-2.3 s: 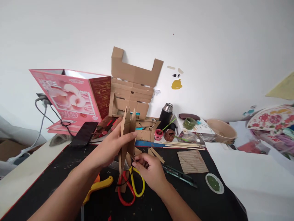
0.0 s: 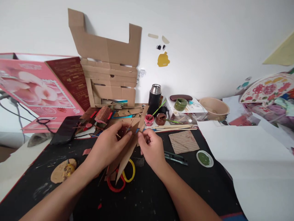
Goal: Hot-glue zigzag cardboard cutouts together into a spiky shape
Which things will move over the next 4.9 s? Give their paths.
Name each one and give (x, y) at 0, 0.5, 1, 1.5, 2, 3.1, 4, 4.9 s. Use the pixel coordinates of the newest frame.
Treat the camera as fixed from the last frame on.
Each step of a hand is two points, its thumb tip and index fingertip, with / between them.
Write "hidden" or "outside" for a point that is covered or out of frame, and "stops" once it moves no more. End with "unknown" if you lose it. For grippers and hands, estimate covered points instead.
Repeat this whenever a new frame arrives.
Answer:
pointed cardboard assembly: (126, 150) (126, 151) (127, 158) (127, 161) (126, 160) (125, 163) (123, 164) (122, 165)
left hand: (133, 132)/(132, 129) (132, 132)/(125, 137) (130, 130)/(128, 134) (131, 132)/(130, 135) stops
right hand: (139, 133)/(141, 141) (139, 132)/(139, 135) (136, 134)/(136, 137) (136, 134)/(136, 140) (135, 134)/(135, 140) (133, 135)/(134, 140) (134, 136)/(133, 141) (134, 136)/(133, 143)

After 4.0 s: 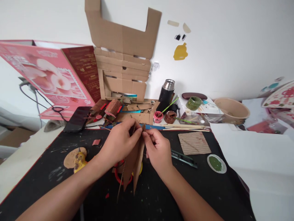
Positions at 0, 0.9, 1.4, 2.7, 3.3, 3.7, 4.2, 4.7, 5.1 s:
right hand: (144, 132)/(142, 137) (144, 132)/(143, 139) (144, 131)/(143, 138) (144, 132)/(144, 132) (144, 132)/(143, 130) (145, 132)/(142, 128) stops

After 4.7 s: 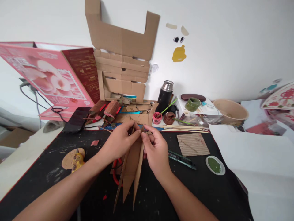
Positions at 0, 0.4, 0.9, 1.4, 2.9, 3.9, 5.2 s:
pointed cardboard assembly: (131, 163) (131, 164) (131, 164) (129, 164) (132, 164) (131, 162) (129, 157)
left hand: (142, 130)/(138, 134) (140, 130)/(138, 134) (140, 129)/(137, 134) (140, 128)/(136, 133) (139, 128)/(136, 132) (137, 126)/(135, 131) (134, 123)/(132, 127)
right hand: (142, 133)/(141, 128) (142, 133)/(141, 128) (141, 134)/(140, 127) (140, 134)/(142, 125) (138, 134)/(142, 124) (137, 136)/(143, 123) (134, 138)/(140, 126)

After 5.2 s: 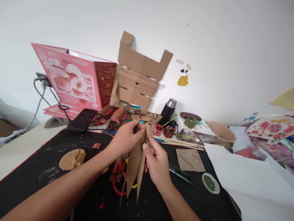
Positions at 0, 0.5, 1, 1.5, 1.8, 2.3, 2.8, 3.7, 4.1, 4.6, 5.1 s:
left hand: (145, 129)/(141, 133) (144, 129)/(141, 133) (144, 129)/(141, 133) (144, 130)/(141, 133) (144, 130)/(141, 134) (144, 130)/(141, 133) (144, 130)/(142, 133) (147, 119)/(142, 127) (150, 127)/(146, 133) (150, 128)/(145, 131) (149, 128)/(145, 130)
right hand: (143, 143)/(145, 134) (143, 143)/(144, 134) (143, 142)/(144, 134) (143, 142)/(144, 134) (143, 142)/(144, 134) (143, 143)/(144, 135) (143, 143)/(144, 135) (144, 141)/(141, 136) (143, 142)/(139, 137) (143, 143)/(138, 137) (142, 142)/(137, 138)

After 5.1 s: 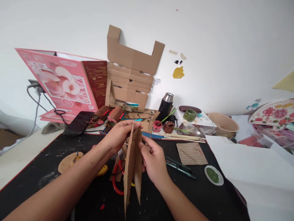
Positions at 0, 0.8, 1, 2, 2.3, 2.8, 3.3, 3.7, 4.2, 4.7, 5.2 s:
pointed cardboard assembly: (133, 163) (132, 163) (131, 163) (135, 160) (134, 160) (132, 159) (131, 158) (130, 158) (126, 160) (134, 153) (142, 142)
left hand: (144, 124)/(141, 127) (143, 122)/(137, 129) (143, 122)/(138, 128) (143, 127)/(139, 136) (143, 127)/(140, 133) (142, 127)/(141, 128) (139, 125)/(139, 125) (140, 122)/(140, 124) (139, 123)/(139, 126) (131, 108)/(137, 117) (141, 152)/(149, 135)
right hand: (138, 140)/(134, 136) (135, 142)/(131, 144) (134, 144)/(128, 144) (139, 141)/(134, 143) (138, 142)/(133, 142) (139, 143)/(132, 141) (137, 142)/(133, 139) (138, 141)/(131, 145) (137, 143)/(131, 151) (147, 136)/(143, 146) (155, 131)/(151, 140)

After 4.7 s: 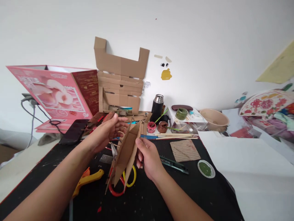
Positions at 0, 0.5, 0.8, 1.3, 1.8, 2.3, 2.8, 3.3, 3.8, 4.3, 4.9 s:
pointed cardboard assembly: (125, 155) (133, 144) (133, 142) (135, 134) (141, 127) (131, 130) (108, 110) (96, 105) (91, 106) (70, 102) (82, 108)
yellow hot glue gun: (80, 183) (80, 183) (80, 183) (80, 183) (80, 183) (80, 183) (80, 183) (80, 183) (73, 184) (92, 158) (132, 140)
left hand: (120, 113)/(128, 120) (132, 153)/(139, 136) (132, 143)/(135, 139) (125, 127)/(125, 118) (142, 155)/(143, 146) (134, 125)/(130, 128) (104, 110)/(104, 112) (93, 105)/(92, 107) (89, 103)/(91, 106) (70, 98)/(72, 105) (81, 101)/(74, 99)
right hand: (137, 138)/(135, 147) (144, 133)/(143, 141) (148, 130)/(145, 141) (149, 130)/(151, 138) (153, 128)/(153, 137) (139, 137)/(138, 148) (113, 165)/(115, 171) (80, 197)/(89, 179) (78, 191)/(84, 177) (96, 164)/(100, 157) (131, 139)/(128, 148)

